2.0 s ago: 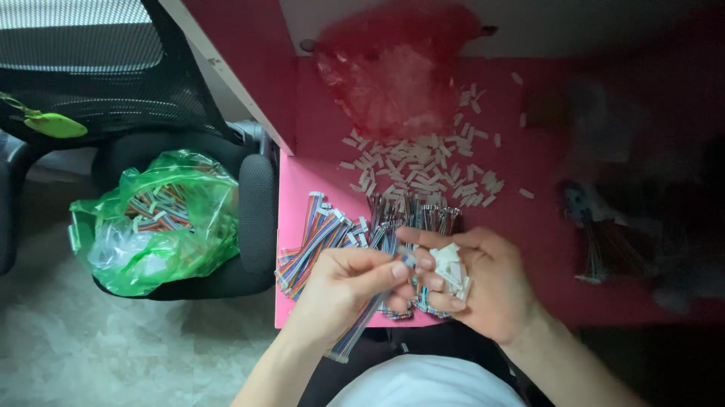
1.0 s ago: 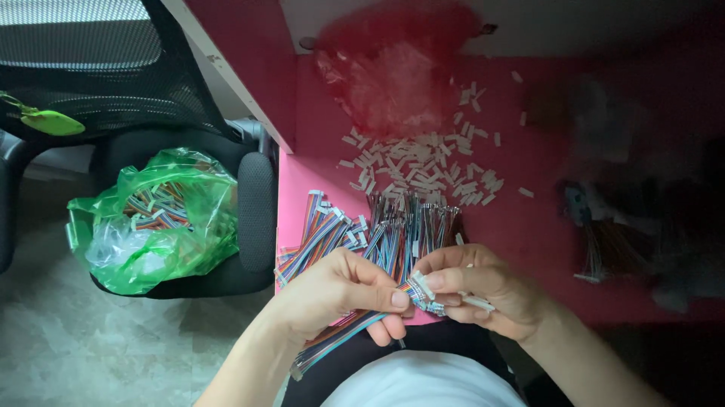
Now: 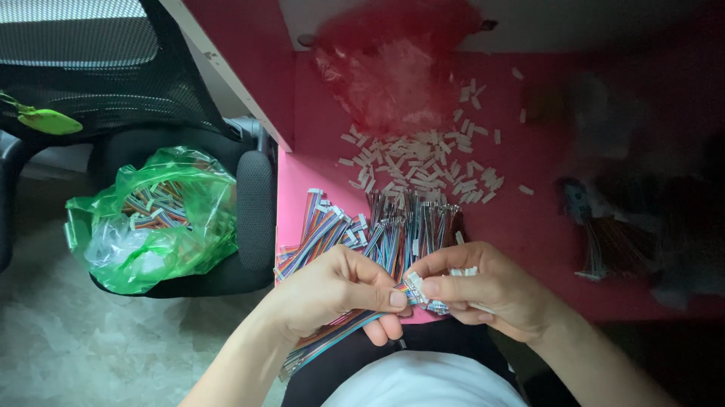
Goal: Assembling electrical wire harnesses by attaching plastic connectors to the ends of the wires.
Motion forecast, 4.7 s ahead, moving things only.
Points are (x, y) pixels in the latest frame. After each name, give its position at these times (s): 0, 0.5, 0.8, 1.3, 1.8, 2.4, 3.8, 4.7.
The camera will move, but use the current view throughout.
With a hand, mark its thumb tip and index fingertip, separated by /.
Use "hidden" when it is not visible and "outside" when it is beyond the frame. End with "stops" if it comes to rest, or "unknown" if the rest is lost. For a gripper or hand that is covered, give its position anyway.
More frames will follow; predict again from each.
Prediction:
rainbow ribbon cable: (349, 324) (345, 325) (346, 328) (344, 327) (342, 329) (340, 330) (391, 282) (321, 251)
handful of white connectors: (466, 275) (468, 276) (464, 274) (463, 276) (465, 274) (459, 272) (450, 274) (456, 257)
small white connector: (417, 285) (422, 292) (420, 291) (417, 284) (417, 284) (411, 282) (405, 282) (338, 212)
left hand: (400, 299)/(404, 310) (399, 303)/(401, 317) (404, 306)/(406, 317) (403, 300)/(405, 312) (404, 302)/(402, 314) (407, 303)/(401, 314) (399, 292)/(395, 312) (333, 229)/(327, 224)
right hand: (429, 285)/(412, 285) (435, 290)/(422, 287) (433, 288)/(415, 284) (430, 282)/(415, 279) (430, 283)/(417, 278) (418, 286)/(410, 282) (411, 283)/(404, 282) (438, 221)/(426, 237)

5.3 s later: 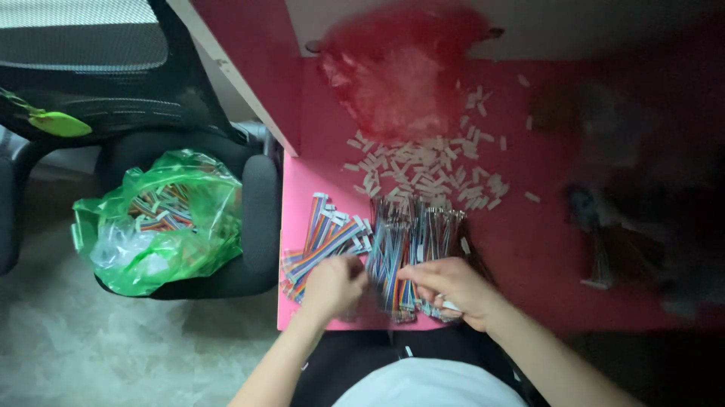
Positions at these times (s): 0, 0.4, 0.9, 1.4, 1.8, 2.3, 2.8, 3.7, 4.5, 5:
rainbow ribbon cable: (383, 283) (372, 231) (384, 221) (361, 254) (388, 308) (394, 313) (393, 321) (387, 326) (367, 311) (376, 323)
handful of white connectors: (451, 304) (440, 310) (452, 308) (438, 303) (469, 281) (466, 286) (467, 291) (453, 292) (455, 281) (459, 283)
small white connector: hidden hidden hidden hidden hidden hidden hidden hidden (420, 256) (411, 275)
left hand: (366, 270)/(357, 268) (377, 246)/(382, 241) (409, 271)/(409, 266) (343, 209)/(362, 208) (413, 273)/(422, 276) (417, 276)/(426, 278) (418, 282)/(429, 287) (416, 284)/(424, 292) (395, 269)/(409, 273) (409, 289)/(421, 296)
right hand: (411, 271)/(399, 281) (395, 282)/(409, 297) (413, 273)/(405, 285) (400, 309)/(400, 322) (425, 234)/(453, 280) (418, 245)/(407, 253) (430, 240)/(413, 263) (412, 250)/(396, 259) (431, 255)/(407, 242) (428, 276)/(411, 277)

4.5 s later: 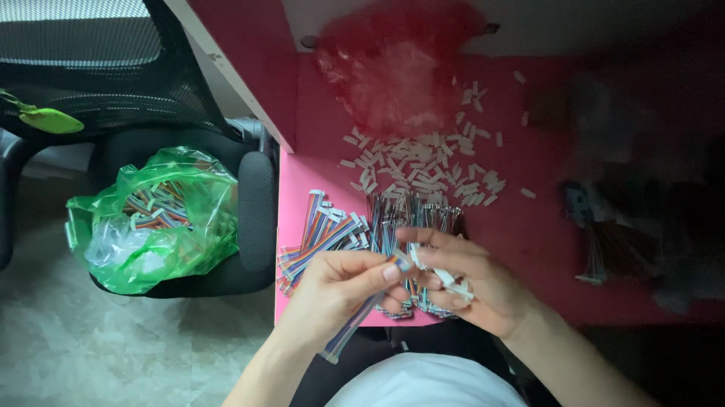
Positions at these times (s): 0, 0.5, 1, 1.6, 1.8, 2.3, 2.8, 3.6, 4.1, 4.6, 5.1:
rainbow ribbon cable: (362, 311) (371, 323) (349, 329) (347, 326) (343, 324) (393, 288) (384, 278) (382, 279) hidden hidden hidden
handful of white connectors: (451, 280) (455, 283) (467, 296) (467, 287) (463, 270) (457, 279) (455, 272) (444, 279) (457, 269) (459, 269) (470, 270)
bundle of ribbon cables with white connectors: (317, 240) (317, 240) (317, 240) (317, 240) (317, 240) (317, 240) (317, 240) (317, 240) (326, 233) (297, 217) (137, 221)
small white connector: (416, 256) (407, 274) (423, 288) (416, 286) (413, 280) (412, 282) (409, 275) (399, 274) hidden hidden hidden
left hand: (391, 269)/(405, 273) (405, 289)/(417, 296) (401, 296)/(406, 310) (401, 298)/(400, 313) (402, 293)/(399, 310) (412, 293)/(404, 313) (404, 286)/(394, 300) (396, 290)/(379, 305) (343, 266)/(297, 209) (302, 250)/(269, 213) (156, 237)/(140, 235)
right hand: (427, 255)/(403, 242) (424, 276)/(407, 277) (434, 282)/(421, 288) (429, 283)/(411, 282) (425, 282)/(409, 277) (416, 293)/(410, 292) (416, 278)/(409, 275) (405, 274)/(399, 275) (441, 230)/(424, 245) (442, 234)/(428, 245) (451, 233)/(439, 248)

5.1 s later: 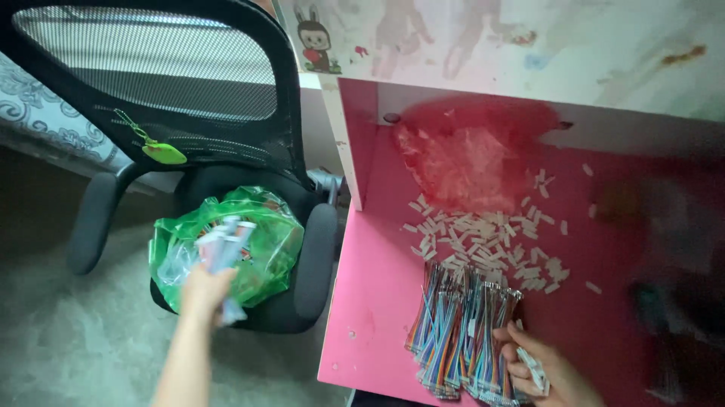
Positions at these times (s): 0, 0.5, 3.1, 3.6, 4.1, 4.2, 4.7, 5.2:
handful of white connectors: (534, 371) (555, 385) hidden hidden hidden hidden hidden hidden
bundle of ribbon cables with white connectors: (222, 258) (209, 290) (506, 221) stops
bundle of bare-ended ribbon cables: (462, 332) (462, 332) (462, 332) (462, 332) (524, 288) (542, 297) (546, 327) (530, 336)
left hand: (230, 272)/(215, 268) (211, 309)/(210, 308) (465, 300)/(455, 264) (536, 326)/(536, 286) (506, 281)/(467, 252) (529, 301)/(487, 267) (548, 323)/(523, 289) (518, 359)/(485, 313)
right hand: (516, 327)/(499, 339) (536, 340)/(517, 350) unknown

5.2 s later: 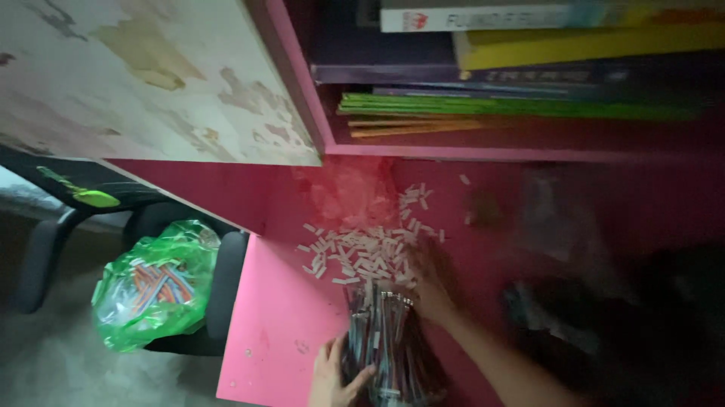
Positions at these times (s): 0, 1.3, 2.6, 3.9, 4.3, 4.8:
rainbow ribbon cable: hidden hidden (379, 355) (328, 374) outside outside
handful of white connectors: hidden (459, 302) hidden outside (410, 399) (405, 400)
bundle of bare-ended ribbon cables: (387, 345) (341, 370) stops
left hand: (371, 369)/(345, 330) (360, 387)/(369, 390) (336, 347)/(390, 366) (307, 332)/(325, 336) (360, 392)/(371, 391) (355, 403)/(368, 403)
right hand: (400, 282)/(412, 244) (456, 284)/(446, 275) outside outside (389, 361)/(371, 368) (377, 357)/(366, 379)

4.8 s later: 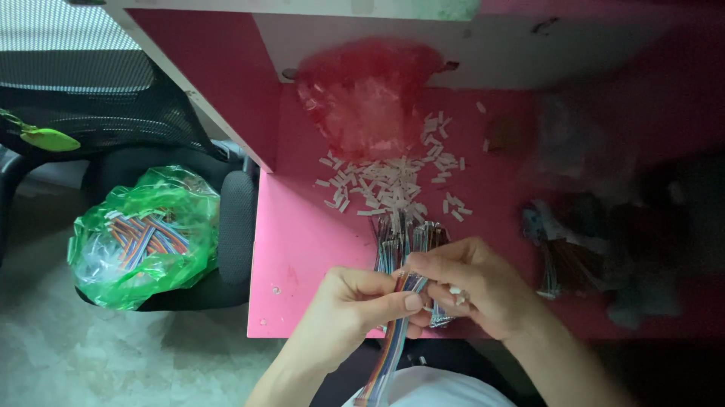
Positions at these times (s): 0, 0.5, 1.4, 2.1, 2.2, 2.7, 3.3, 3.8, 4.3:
rainbow ribbon cable: (393, 337) (386, 338) (364, 341) (366, 323) (366, 327) (371, 344) (353, 337) (351, 329) (352, 330)
handful of white connectors: (458, 295) (452, 298) hidden (433, 283) (438, 286) (445, 314) (458, 315) (461, 310) (462, 306)
small white connector: hidden hidden hidden hidden hidden (405, 289) (420, 302) (420, 296) (421, 292)
left hand: (413, 297)/(423, 300) (410, 297)/(416, 300) (402, 289)/(412, 302) (389, 284)/(402, 286) (390, 288)/(403, 290) (411, 310)/(423, 317) (402, 315)/(404, 329) (402, 309)/(402, 323) (403, 309)/(402, 322)
right hand: (424, 258)/(411, 283) (408, 265)/(396, 276) (403, 264)/(390, 266) (439, 258)/(406, 262) (435, 263)/(410, 266) (426, 291)/(392, 283) (434, 301)/(413, 297) (433, 293)/(413, 287) (432, 289)/(411, 283)

